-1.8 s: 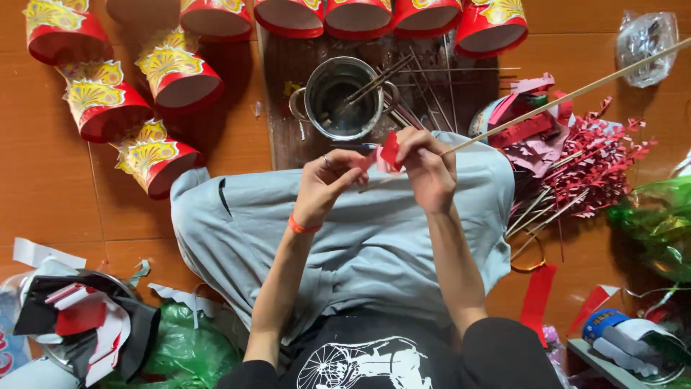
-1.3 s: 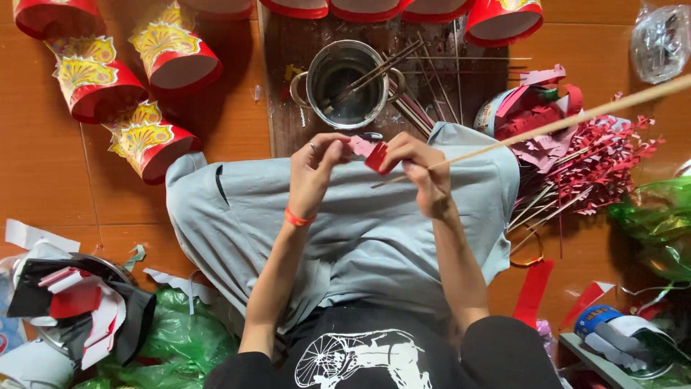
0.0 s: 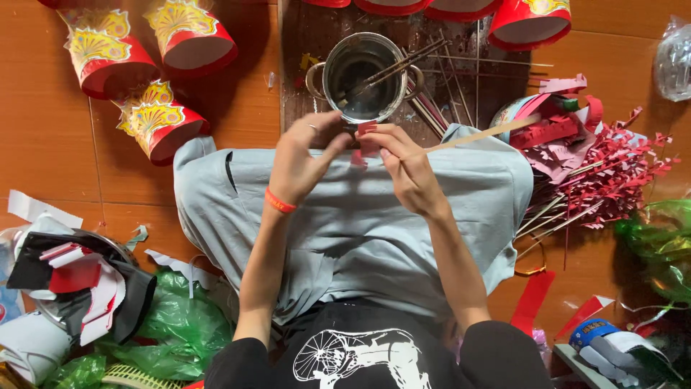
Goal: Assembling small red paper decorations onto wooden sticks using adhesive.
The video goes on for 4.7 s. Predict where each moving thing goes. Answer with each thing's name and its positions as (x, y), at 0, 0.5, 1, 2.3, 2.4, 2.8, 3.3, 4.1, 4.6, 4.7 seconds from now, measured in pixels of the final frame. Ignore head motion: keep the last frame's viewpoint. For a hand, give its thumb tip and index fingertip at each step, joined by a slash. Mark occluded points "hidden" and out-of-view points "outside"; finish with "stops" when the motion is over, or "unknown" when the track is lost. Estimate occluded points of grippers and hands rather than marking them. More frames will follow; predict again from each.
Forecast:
long thin wooden stick: (459, 142) (403, 207) (358, 81) (312, 103) (309, 112) (336, 86) (372, 167) stops
red fringed paper strip: (363, 140) (357, 130) (475, 120) (440, 111) (440, 116) (435, 110) (441, 102) (432, 92) (428, 100) (427, 92)
left hand: (350, 145)/(346, 116) (400, 183)/(405, 164) (335, 111)/(341, 107) (317, 100)/(311, 103) (317, 106)/(308, 114) (328, 113)/(334, 116) (370, 173)/(380, 176) (372, 177)/(379, 180) (372, 177)/(378, 178) (370, 176)/(375, 173)
right hand: (384, 151)/(362, 138) (366, 175)/(359, 156) (509, 102)/(513, 94) (458, 110)/(463, 106) (457, 109)/(464, 105) (446, 111)/(451, 104) (456, 95)/(460, 81) (454, 99)/(449, 91) stops

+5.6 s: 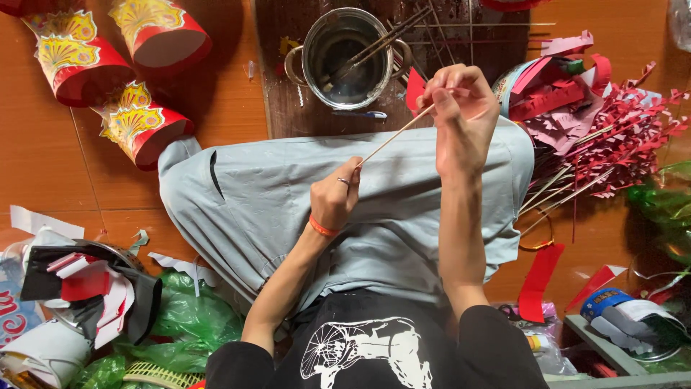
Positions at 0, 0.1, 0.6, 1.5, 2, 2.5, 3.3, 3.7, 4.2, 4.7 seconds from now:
red fringed paper strip: (419, 91) (417, 92) (423, 99) (443, 95) (441, 100) (440, 98) (440, 82) (417, 87) (437, 92) (432, 84)
right hand: (439, 88)/(447, 88) (442, 85)/(450, 90) (449, 89)/(457, 97) (461, 92)/(465, 79) (467, 93)/(463, 86) (460, 89)/(458, 85) (454, 93)/(456, 86) (441, 101)/(446, 84) stops

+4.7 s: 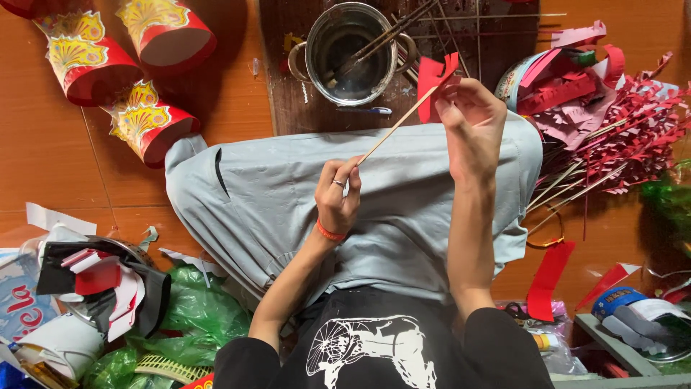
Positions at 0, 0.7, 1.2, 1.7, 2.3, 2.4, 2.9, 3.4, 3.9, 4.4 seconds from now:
long thin wooden stick: (378, 144) (380, 138) (381, 133) (381, 129) (374, 124) (374, 124) (367, 124) (355, 121) (360, 117) (361, 112)
red fringed paper strip: (432, 82) (420, 84) (417, 95) (417, 99) (406, 92) (402, 92) (390, 92) (372, 91) (373, 78) (369, 78)
right hand: (442, 101)/(444, 87) (424, 105)/(427, 97) (422, 109)/(424, 98) (410, 122)/(414, 103) (400, 130)/(405, 105) (395, 132)/(400, 107) (389, 139)/(390, 127) (368, 138)/(368, 133) (361, 135)/(363, 129) (352, 138)/(357, 131)

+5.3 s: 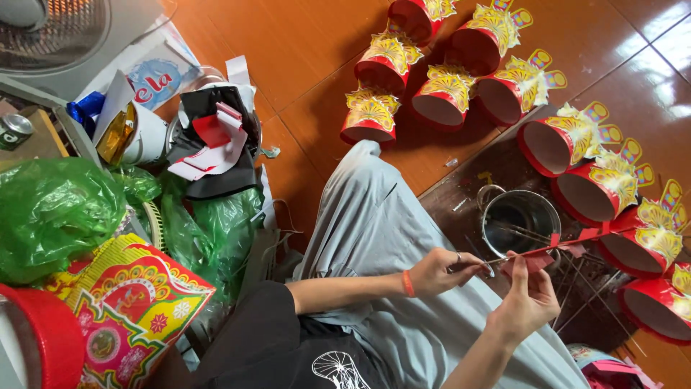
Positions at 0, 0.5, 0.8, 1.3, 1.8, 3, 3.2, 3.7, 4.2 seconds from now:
long thin wooden stick: (545, 250) (541, 250) (546, 252) (545, 251) (546, 253) (541, 243) (546, 246) (550, 232) (551, 218)
red fringed paper strip: (564, 244) (563, 246) (562, 248) (562, 248) (561, 250) (551, 239) (556, 244) (563, 227) (568, 212)
left hand: (476, 271)/(487, 266) (473, 272)/(486, 262) (475, 271)/(487, 262) (477, 271)/(485, 261) (476, 272)/(488, 267) (491, 260)/(503, 256) (492, 262)/(500, 261) (500, 246)/(511, 244) (501, 234)/(510, 230)
right hand: (522, 258)/(523, 257) (518, 257)/(520, 256) (518, 259)/(520, 257) (519, 258)/(518, 256) (521, 260)/(521, 257) (507, 257)/(511, 256) (507, 260)/(513, 257) (517, 251)/(522, 249) (517, 241)/(519, 238)

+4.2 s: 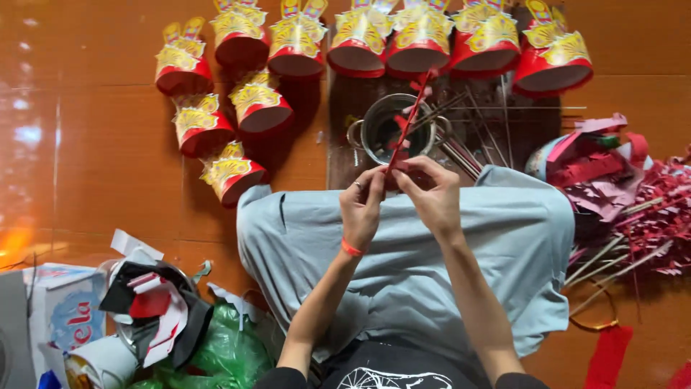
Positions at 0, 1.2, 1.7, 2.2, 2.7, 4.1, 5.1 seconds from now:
long thin wooden stick: (405, 132) (419, 127) (368, 128) (323, 133) (318, 135) (323, 141) (347, 140)
red fringed paper strip: (411, 117) (427, 105) (367, 100) (306, 110) (299, 113) (299, 111) (326, 111)
left hand: (384, 176)/(388, 166) (395, 175)/(402, 167) (366, 161)/(370, 151) (333, 155)/(334, 145) (333, 159)/(329, 148) (323, 152)/(325, 144) (347, 152)/(348, 144)
right hand: (397, 172)/(397, 167) (411, 176)/(416, 164) (377, 205)/(374, 193) (375, 214)/(360, 210) (376, 218)/(370, 209) (410, 156)/(425, 165) (405, 155)/(390, 152)

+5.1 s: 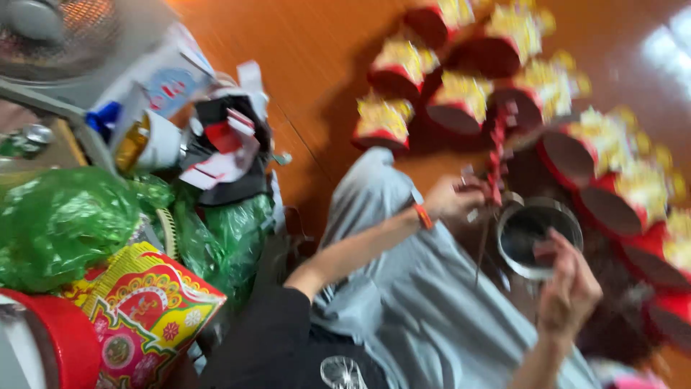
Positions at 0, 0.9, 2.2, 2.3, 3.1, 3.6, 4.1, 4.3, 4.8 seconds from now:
long thin wooden stick: (491, 189) (498, 179) (499, 176) (500, 175) (496, 182) (646, 311) outside hidden hidden
red fringed paper strip: (498, 153) (501, 147) (501, 150) (503, 150) (499, 155) (680, 280) outside hidden hidden
left hand: (482, 197)/(487, 192) (492, 196)/(495, 193) (493, 190)/(493, 184) (494, 190)/(495, 186) (497, 194)/(510, 184) (497, 190)/(508, 179) (470, 227)/(473, 214) (468, 225)/(471, 212) (462, 229)/(469, 215)
right hand: (570, 252)/(551, 237) (522, 215)/(516, 197) (493, 232)/(524, 215) (491, 232)/(522, 213) (505, 238)/(511, 214) (636, 328)/(690, 333) outside outside (620, 298)/(622, 300)

